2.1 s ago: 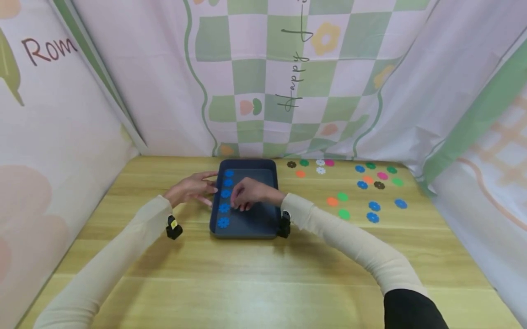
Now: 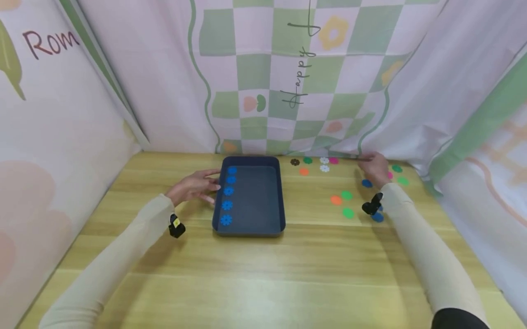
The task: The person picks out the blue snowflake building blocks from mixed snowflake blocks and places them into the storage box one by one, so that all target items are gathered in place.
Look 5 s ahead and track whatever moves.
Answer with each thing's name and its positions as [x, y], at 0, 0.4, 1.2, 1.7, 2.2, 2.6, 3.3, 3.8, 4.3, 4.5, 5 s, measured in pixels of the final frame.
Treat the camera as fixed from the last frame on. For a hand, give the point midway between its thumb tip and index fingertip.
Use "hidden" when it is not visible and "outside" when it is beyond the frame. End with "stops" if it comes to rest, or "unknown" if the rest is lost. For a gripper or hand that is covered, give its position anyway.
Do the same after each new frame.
blue snowflake block: [362, 168] [360, 169] [349, 169] [301, 167] [262, 164] [247, 165] [242, 171] stops
right hand: [372, 161] [371, 167] [358, 165] [315, 165] [276, 162] [262, 167] [259, 168] [274, 163] [299, 156] [319, 155] [354, 162]

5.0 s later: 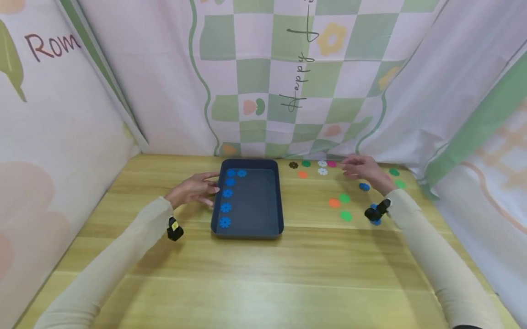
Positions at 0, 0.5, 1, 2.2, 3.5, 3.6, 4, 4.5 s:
blue snowflake block: [364, 186] [364, 186] [362, 185] [332, 172] [261, 166] [256, 169] [245, 181] [241, 182]
right hand: [352, 165] [378, 178] [378, 188] [347, 172] [277, 165] [272, 167] [260, 177] [256, 182]

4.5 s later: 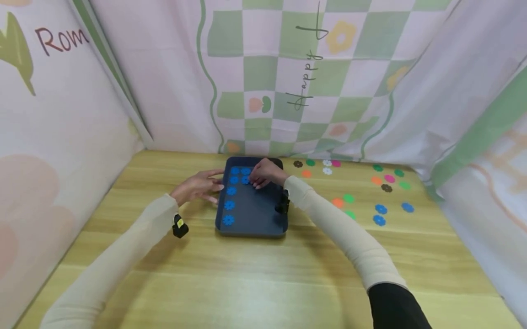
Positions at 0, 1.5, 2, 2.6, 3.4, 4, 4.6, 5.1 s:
blue snowflake block: [408, 207] [408, 207] [408, 207] [408, 207] [408, 207] [395, 200] [384, 194] [342, 177]
right hand: [260, 180] [288, 167] [320, 166] [361, 173] [397, 196] unknown

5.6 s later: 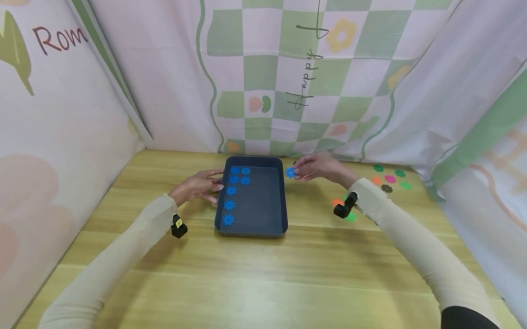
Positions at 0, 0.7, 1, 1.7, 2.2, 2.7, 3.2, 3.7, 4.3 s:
blue snowflake block: [291, 173] [247, 190] stops
right hand: [306, 171] [263, 186] [260, 188] [278, 178] [309, 175] [357, 182] [388, 201] [393, 209] [391, 200]

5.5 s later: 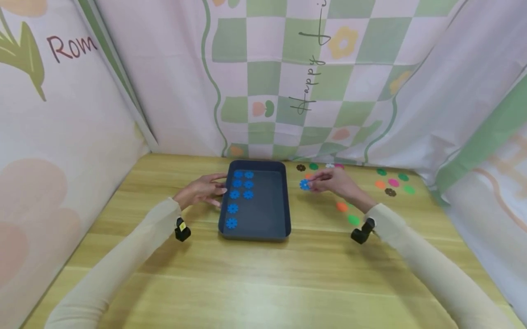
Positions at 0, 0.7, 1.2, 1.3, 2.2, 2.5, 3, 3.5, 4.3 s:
blue snowflake block: [305, 185] [256, 206] [247, 208] stops
blue snowflake block: [383, 224] [383, 224] [383, 224] [383, 224] [383, 224] [383, 224] [383, 224] [383, 223] [325, 205]
right hand: [321, 184] [271, 202] [263, 205] [263, 204] [296, 190] [324, 194] [368, 205] [394, 225] [343, 203]

